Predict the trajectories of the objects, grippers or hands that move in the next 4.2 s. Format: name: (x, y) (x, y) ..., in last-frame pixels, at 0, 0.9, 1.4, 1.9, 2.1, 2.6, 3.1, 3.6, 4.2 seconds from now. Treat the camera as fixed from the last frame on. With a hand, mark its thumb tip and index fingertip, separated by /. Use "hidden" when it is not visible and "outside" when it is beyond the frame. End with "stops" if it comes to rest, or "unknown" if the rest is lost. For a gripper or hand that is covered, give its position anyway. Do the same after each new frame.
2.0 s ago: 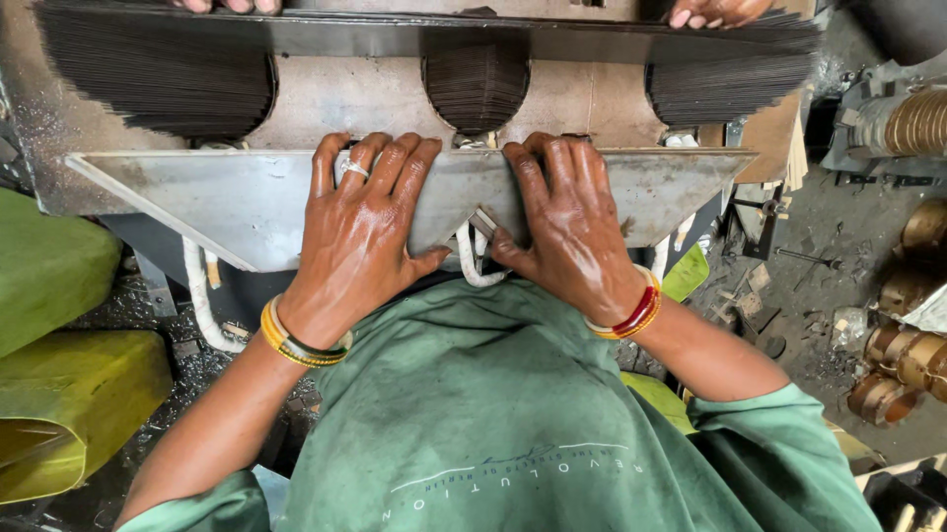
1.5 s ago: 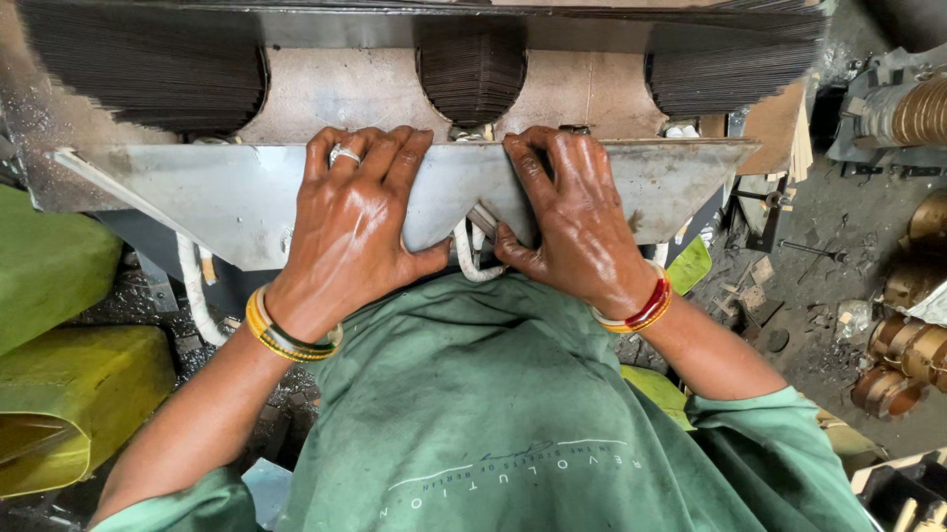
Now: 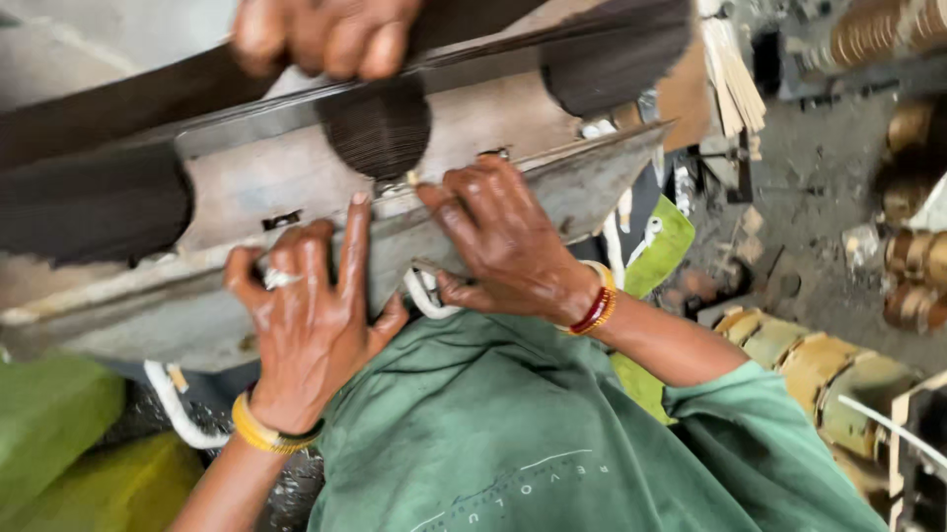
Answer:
grey notched steel lamination sheet: (397, 241) (471, 159) (423, 119) (428, 82) (384, 92) (360, 88) (348, 85) (346, 91) (331, 95)
left hand: (390, 301)/(351, 218) (328, 216)/(321, 207) (364, 108)/(369, 96) (371, 97)/(378, 63) (335, 123)/(321, 89) (316, 118)/(290, 89) (275, 132)/(217, 57) (248, 147)/(212, 74) (395, 292)/(350, 192)
right hand: (437, 278)/(427, 198) (710, 101)/(704, 87) unknown

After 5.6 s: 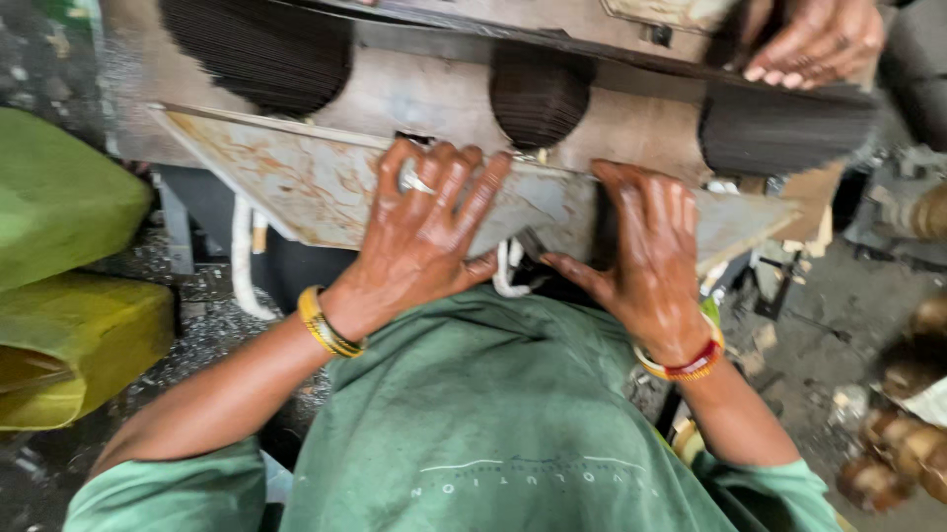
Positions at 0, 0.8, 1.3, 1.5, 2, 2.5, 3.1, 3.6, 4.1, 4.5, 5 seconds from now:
rust-mottled notched steel lamination sheet: (513, 198) (416, 101) (420, 48) (420, 33) (476, 50) (496, 61) (510, 68) (510, 68) (510, 68) hidden hidden
pale notched steel lamination sheet: hidden (486, 212) (486, 212) (486, 212) (486, 212) (486, 212) (486, 212) (486, 212) (490, 217) (492, 240) (563, 112)
left hand: (493, 254)/(506, 164) (151, 23)/(133, 2) outside outside (143, 29)/(151, 9) (220, 27)/(218, 23) (343, 104)/(357, 50) (485, 265)/(500, 159) (475, 273)/(482, 187) (391, 240)/(414, 216) (574, 92)/(642, 66)
right hand: (552, 259)/(602, 173) (622, 167)/(610, 166) (574, 111)/(587, 98) (596, 105)/(608, 81) (633, 84)/(653, 56) (666, 98)/(659, 42) (619, 168)/(638, 106) (553, 258)/(576, 176) (547, 260)/(584, 197) (692, 254)/(691, 231) unknown

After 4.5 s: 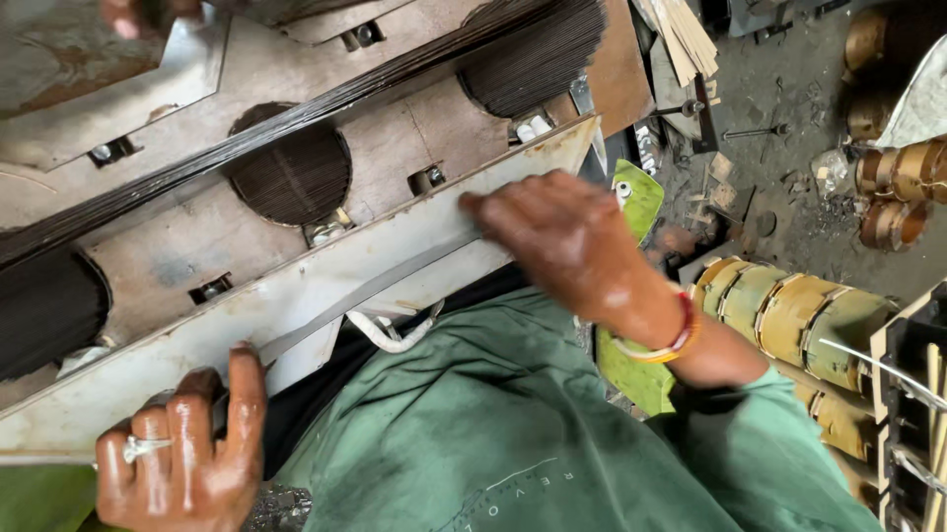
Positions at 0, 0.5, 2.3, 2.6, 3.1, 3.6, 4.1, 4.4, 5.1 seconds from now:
pale notched steel lamination sheet: (355, 296) (309, 166) (313, 133) (294, 129) (281, 132) (282, 127) stops
left hand: (233, 383)/(237, 350) (236, 193)/(279, 126) (257, 162)/(254, 147) (220, 175)/(201, 162) (208, 185)/(174, 179) (198, 190)/(121, 134) (199, 224)/(100, 146) (350, 335)/(266, 237) (345, 325)/(262, 243)

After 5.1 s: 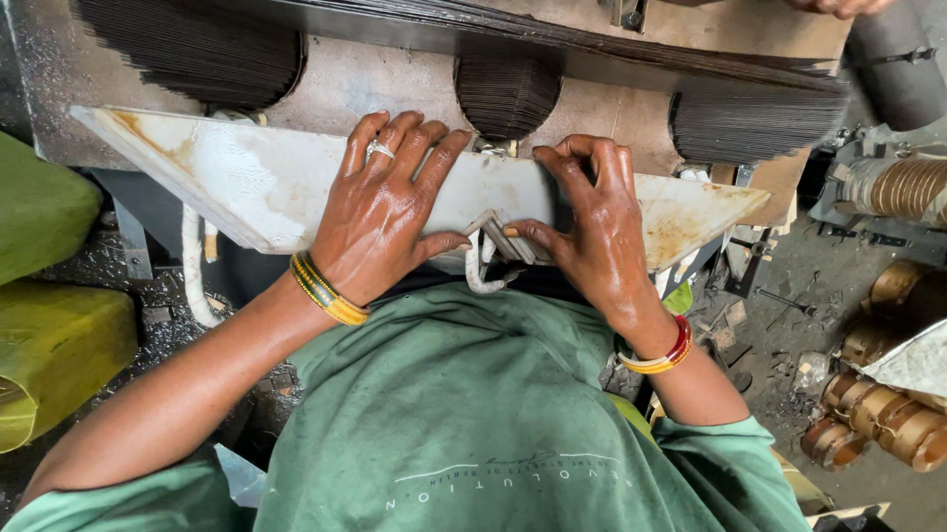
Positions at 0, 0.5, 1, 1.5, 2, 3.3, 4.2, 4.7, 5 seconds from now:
notched steel lamination sheet with rusty tips: (485, 183) (491, 190) (458, 206) (379, 25) (379, 11) (413, 20) (397, 19) (397, 6) (390, 7)
left hand: (459, 248)/(464, 133) (465, 248)/(475, 156) (367, 201)/(393, 191) outside outside outside outside outside outside
right hand: (513, 232)/(541, 150) (518, 245)/(553, 176) (598, 227)/(608, 225) (603, 130)/(595, 123) (552, 89)/(572, 70) (612, 114)/(616, 106) (613, 106)/(614, 100) (630, 118)/(620, 108) (622, 102)/(616, 93)

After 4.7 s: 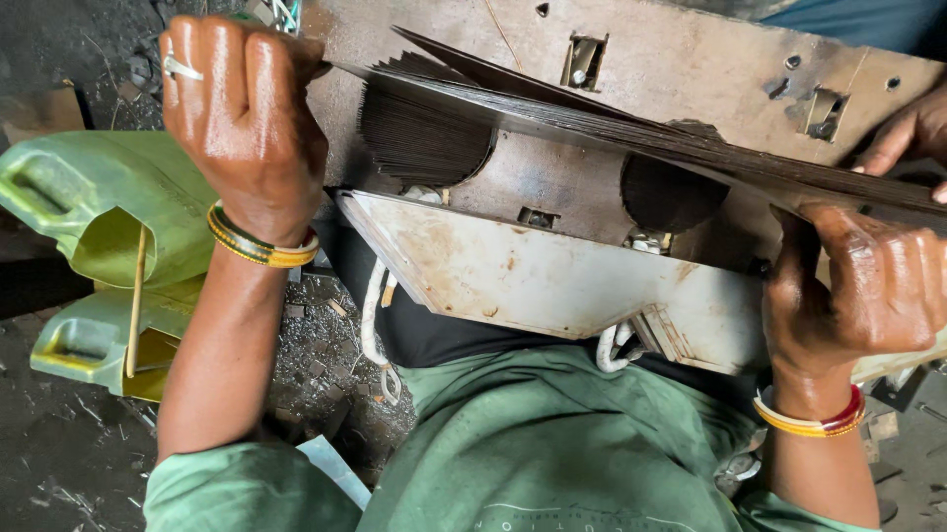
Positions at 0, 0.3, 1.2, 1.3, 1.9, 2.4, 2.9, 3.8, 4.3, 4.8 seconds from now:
notched steel lamination sheet with rusty tips: (607, 130) (601, 132) (610, 133) (609, 131) (610, 181) (603, 191) (627, 150) (639, 145) stops
left hand: (300, 79)/(286, 76) (306, 81)/(292, 74) (292, 64)/(294, 59) (288, 63)/(292, 60) (282, 101)/(284, 110) (290, 104)/(293, 101) (315, 113)/(315, 108) (316, 100)/(312, 98) (370, 112)/(378, 110) (383, 114)/(392, 105)
right hand: (815, 232)/(808, 225) (810, 218)/(809, 213) (803, 229)/(790, 229) (803, 231)/(789, 233) (808, 243)/(784, 249) (793, 251)/(769, 251) (825, 225)/(825, 208) (788, 178)/(815, 166) (860, 200)/(865, 183) (876, 191)/(872, 189)

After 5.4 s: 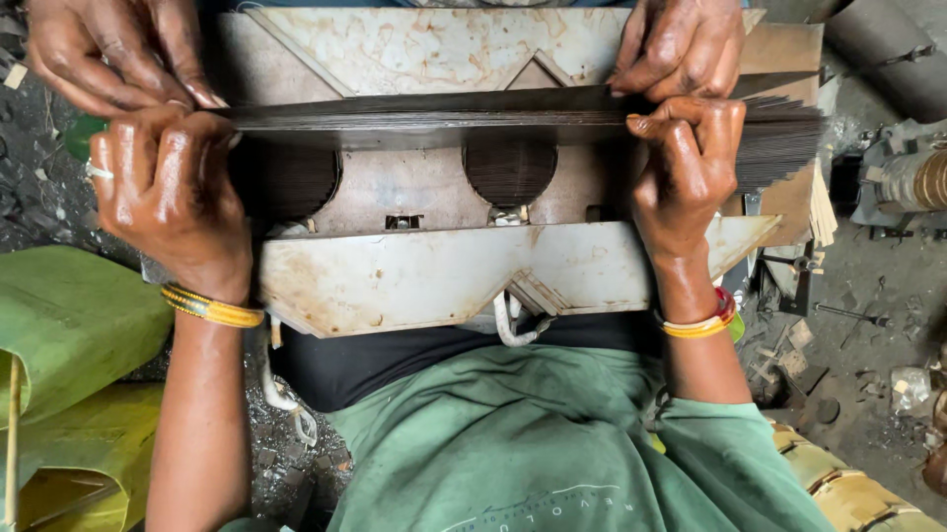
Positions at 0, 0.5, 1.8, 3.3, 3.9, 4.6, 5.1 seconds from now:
notched steel lamination sheet with rusty tips: (459, 133) (468, 137) (464, 138) (491, 122) (482, 141) (488, 144) (496, 146)
left hand: (224, 151)/(218, 146) (225, 162)/(212, 158) (229, 165)/(217, 163) (424, 135)/(426, 129) (256, 157)/(240, 160) (316, 166)/(320, 164) (331, 172)/(332, 148)
right hand: (648, 131)/(644, 126) (662, 132)/(673, 129) (678, 136)/(676, 134) (649, 133)/(672, 134) (678, 140)/(674, 124) (696, 149)/(700, 141) (690, 169)/(689, 144)

